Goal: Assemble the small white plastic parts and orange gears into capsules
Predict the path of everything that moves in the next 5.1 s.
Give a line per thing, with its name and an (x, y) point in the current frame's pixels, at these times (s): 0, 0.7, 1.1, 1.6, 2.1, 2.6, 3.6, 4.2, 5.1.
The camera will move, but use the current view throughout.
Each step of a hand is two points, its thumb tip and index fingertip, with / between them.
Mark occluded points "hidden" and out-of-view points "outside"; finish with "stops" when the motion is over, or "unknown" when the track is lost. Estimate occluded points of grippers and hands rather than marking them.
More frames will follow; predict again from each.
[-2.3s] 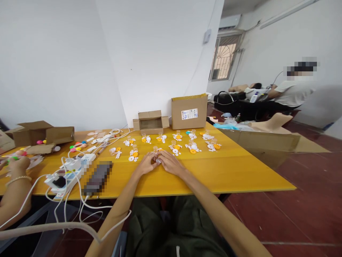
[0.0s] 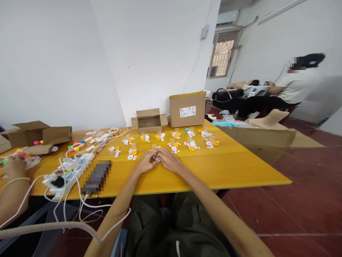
round orange plastic cap: (159, 149) (159, 149) (159, 149) (160, 151) (162, 152) (161, 153) (159, 156) stops
left hand: (158, 161)/(157, 161) (158, 161)/(158, 160) (157, 161)/(157, 160) (158, 160)/(158, 159) (158, 160)/(158, 158) (158, 160)/(158, 158) (161, 160)/(160, 154) stops
right hand: (159, 158)/(155, 161) (164, 153)/(158, 152) (162, 154)/(158, 154) (160, 154)/(160, 156) (163, 150)/(163, 153) (161, 151)/(162, 154) (157, 157)/(159, 157) (157, 159)/(157, 156) (156, 159)/(155, 154)

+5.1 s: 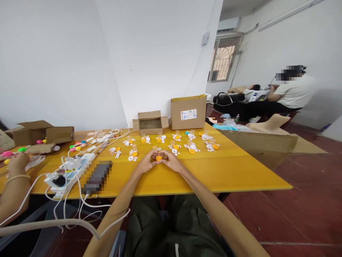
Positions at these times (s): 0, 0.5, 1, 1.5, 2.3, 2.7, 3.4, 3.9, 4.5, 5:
left hand: (161, 162)/(160, 155) (161, 162)/(160, 155) (162, 162)/(160, 156) (161, 161)/(160, 156) (161, 161)/(160, 156) (160, 161)/(160, 156) (160, 161)/(159, 158) (159, 160)/(158, 156) (158, 158)/(156, 157) (149, 152)/(150, 153)

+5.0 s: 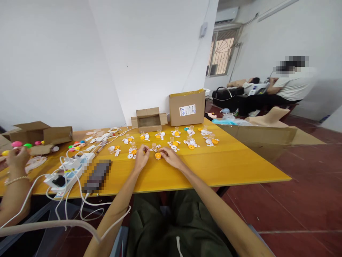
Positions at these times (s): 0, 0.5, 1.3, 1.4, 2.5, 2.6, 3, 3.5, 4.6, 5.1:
left hand: (148, 150)/(149, 150) (151, 154)/(154, 151) (151, 153)/(153, 155) (151, 153)/(153, 156) (150, 151)/(151, 152) (151, 151)/(151, 152) (151, 153)/(151, 150) (148, 154)/(152, 150) (150, 153)/(153, 150) (151, 154)/(156, 149)
right hand: (159, 154)/(156, 154) (159, 153)/(155, 152) (153, 156)/(153, 153) (153, 157)/(153, 153) (160, 152)/(159, 151) (161, 152)/(160, 150) (156, 153)/(152, 150) (157, 149)/(155, 147) (159, 151)/(152, 150) (156, 154)/(153, 154)

